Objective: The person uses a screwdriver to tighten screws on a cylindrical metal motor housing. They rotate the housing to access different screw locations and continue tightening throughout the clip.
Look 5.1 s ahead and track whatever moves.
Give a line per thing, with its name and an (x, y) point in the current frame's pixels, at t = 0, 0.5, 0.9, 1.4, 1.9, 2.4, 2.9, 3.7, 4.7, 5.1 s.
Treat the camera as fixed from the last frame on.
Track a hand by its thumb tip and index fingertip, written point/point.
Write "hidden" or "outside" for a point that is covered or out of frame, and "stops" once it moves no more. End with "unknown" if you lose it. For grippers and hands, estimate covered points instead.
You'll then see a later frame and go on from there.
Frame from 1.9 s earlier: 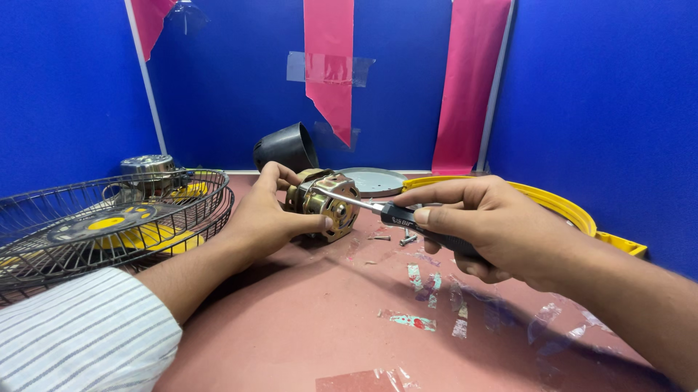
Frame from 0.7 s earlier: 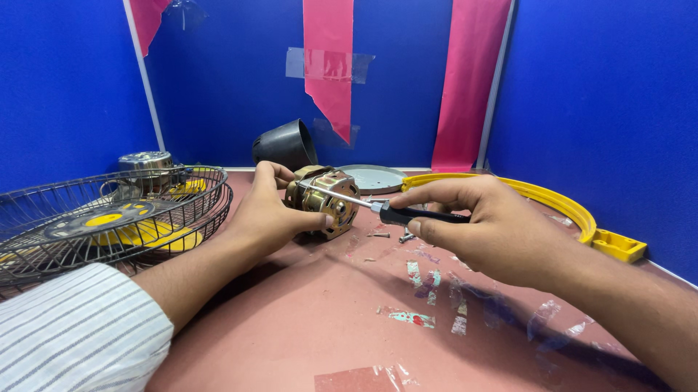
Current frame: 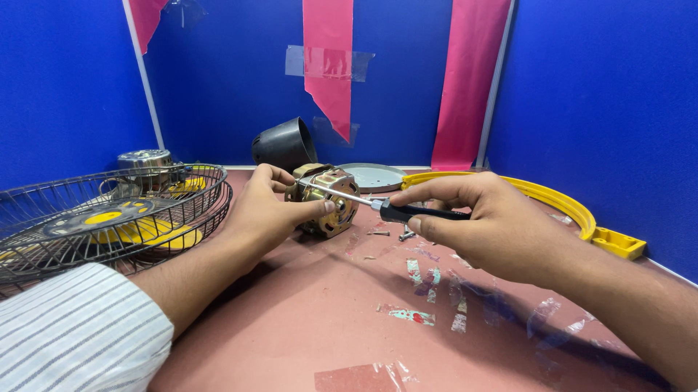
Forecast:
black-handled screwdriver: (399, 212) (399, 212) (399, 212) (401, 207) (401, 211) (404, 211) (405, 212) (418, 201) (423, 206) (419, 207)
left hand: (331, 209)/(290, 181) (330, 208)/(293, 181) (329, 205)/(292, 184) (328, 204)/(292, 187) (289, 183)/(295, 175) (291, 182)/(295, 181) (288, 182)/(300, 182) (300, 185)/(303, 177) stops
right hand: (411, 226)/(394, 207) (410, 226)/(391, 206) (414, 230)/(400, 206) (417, 235)/(395, 210) (424, 232)/(399, 211) (420, 231)/(407, 207) (422, 232)/(416, 205) (444, 215)/(436, 198) (444, 209)/(428, 201) (438, 211)/(422, 202)

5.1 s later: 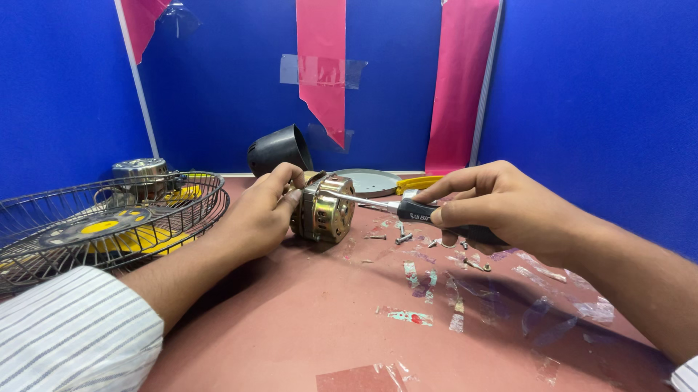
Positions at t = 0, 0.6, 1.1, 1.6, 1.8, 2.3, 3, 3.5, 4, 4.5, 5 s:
right hand: (432, 214)/(416, 206) (437, 230)/(410, 196) (439, 221)/(422, 201) (428, 219)/(408, 196) (430, 220)/(413, 203) (440, 226)/(401, 193) (436, 203)/(417, 197) (428, 215)/(428, 209) (423, 219)/(426, 205) stops

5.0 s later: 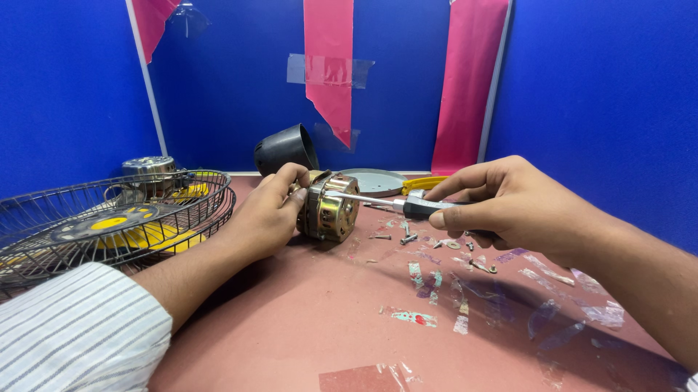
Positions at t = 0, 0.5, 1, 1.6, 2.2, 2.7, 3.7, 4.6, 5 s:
right hand: (430, 218)/(431, 207) (434, 230)/(427, 199) (445, 230)/(431, 201) (436, 212)/(425, 197) (441, 205)/(423, 200) (445, 208)/(423, 199) (438, 242)/(418, 199) (440, 236)/(410, 202) (447, 237)/(408, 200)

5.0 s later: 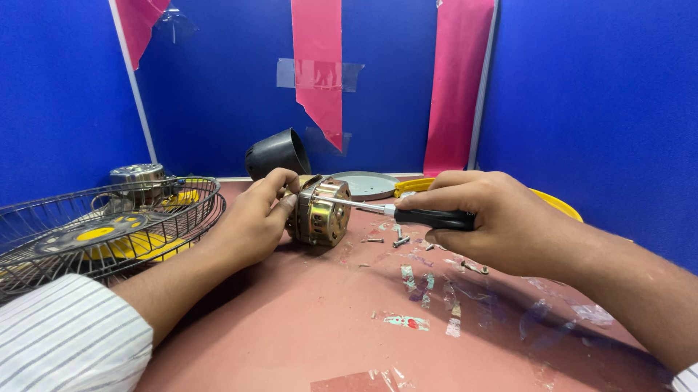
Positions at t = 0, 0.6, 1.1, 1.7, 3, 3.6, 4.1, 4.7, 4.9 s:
right hand: (437, 241)/(398, 204) (433, 240)/(396, 200) (430, 232)/(408, 196) (432, 224)/(423, 204) (426, 227)/(400, 195) (430, 229)/(400, 191) (417, 226)/(428, 226) (413, 227)/(415, 208) (413, 230)/(411, 200)

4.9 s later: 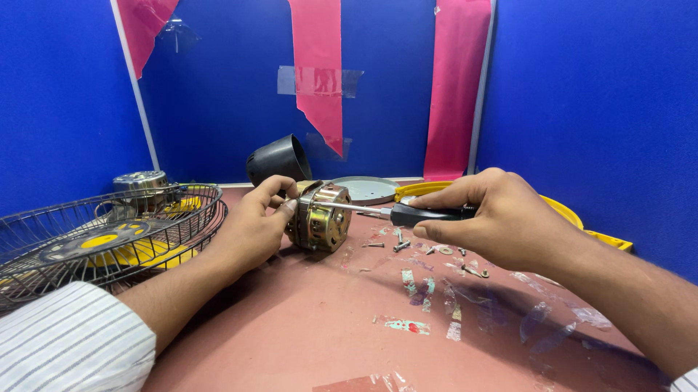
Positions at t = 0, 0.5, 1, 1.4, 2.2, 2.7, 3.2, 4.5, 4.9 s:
right hand: (417, 232)/(414, 203) (417, 222)/(420, 211) (422, 230)/(419, 201) (416, 226)/(411, 200) (418, 228)/(414, 204) (425, 234)/(414, 200) (440, 238)/(410, 196) stops

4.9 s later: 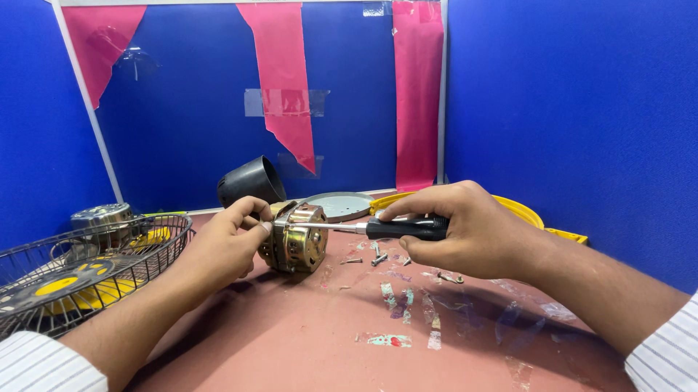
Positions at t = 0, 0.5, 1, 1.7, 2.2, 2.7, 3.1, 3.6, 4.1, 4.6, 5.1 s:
right hand: (408, 246)/(385, 218) (407, 244)/(374, 207) (401, 244)/(380, 208) (393, 244)/(390, 218) (400, 247)/(388, 213) (400, 249)/(389, 213) (399, 247)/(387, 212) (400, 249)/(388, 213) (401, 244)/(386, 212) (407, 236)/(390, 207) (395, 232)/(388, 223)

